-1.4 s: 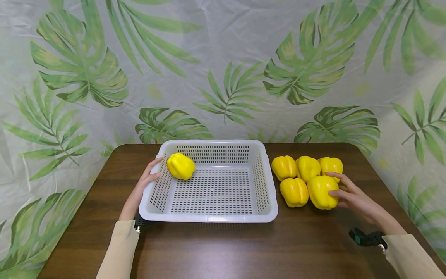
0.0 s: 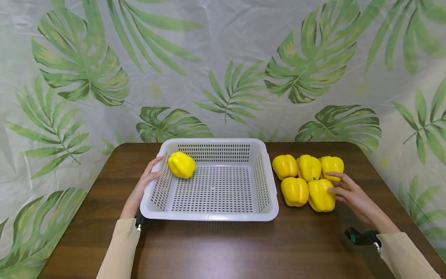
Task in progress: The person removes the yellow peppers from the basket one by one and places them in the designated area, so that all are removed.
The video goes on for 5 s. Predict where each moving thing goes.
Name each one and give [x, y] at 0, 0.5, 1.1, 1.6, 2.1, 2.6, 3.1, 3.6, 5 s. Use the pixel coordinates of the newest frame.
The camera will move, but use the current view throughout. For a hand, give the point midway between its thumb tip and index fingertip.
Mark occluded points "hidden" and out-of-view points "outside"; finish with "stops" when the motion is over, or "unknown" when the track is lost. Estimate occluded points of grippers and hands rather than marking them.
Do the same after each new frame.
right hand: [329, 180] [329, 171] [312, 161] [293, 157] [274, 152] [255, 151] [236, 153] [218, 159] [196, 164]

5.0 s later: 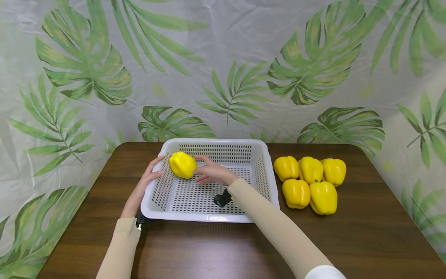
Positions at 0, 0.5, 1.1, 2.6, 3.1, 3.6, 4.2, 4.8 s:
yellow bell pepper: [183, 165] [182, 165] [183, 165] [200, 171] [202, 172] [206, 170] [215, 167] [225, 166]
right hand: [197, 164] [194, 162] [193, 162] [204, 165] [204, 165] [208, 162] [218, 159] [229, 158]

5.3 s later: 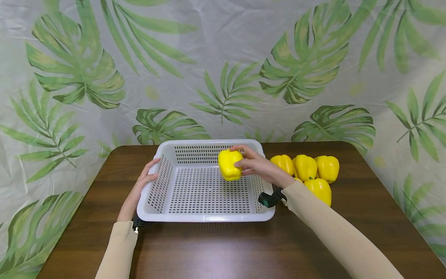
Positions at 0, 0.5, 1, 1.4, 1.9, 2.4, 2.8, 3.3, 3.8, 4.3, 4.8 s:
yellow bell pepper: [231, 165] [242, 163] [254, 161] [267, 162] [284, 165] [303, 169] [315, 171] [328, 174] [343, 177] [348, 188] [344, 194]
right hand: [235, 156] [248, 155] [260, 153] [273, 155] [291, 158] [310, 161] [324, 164] [338, 167] [352, 170] [356, 180] [350, 184]

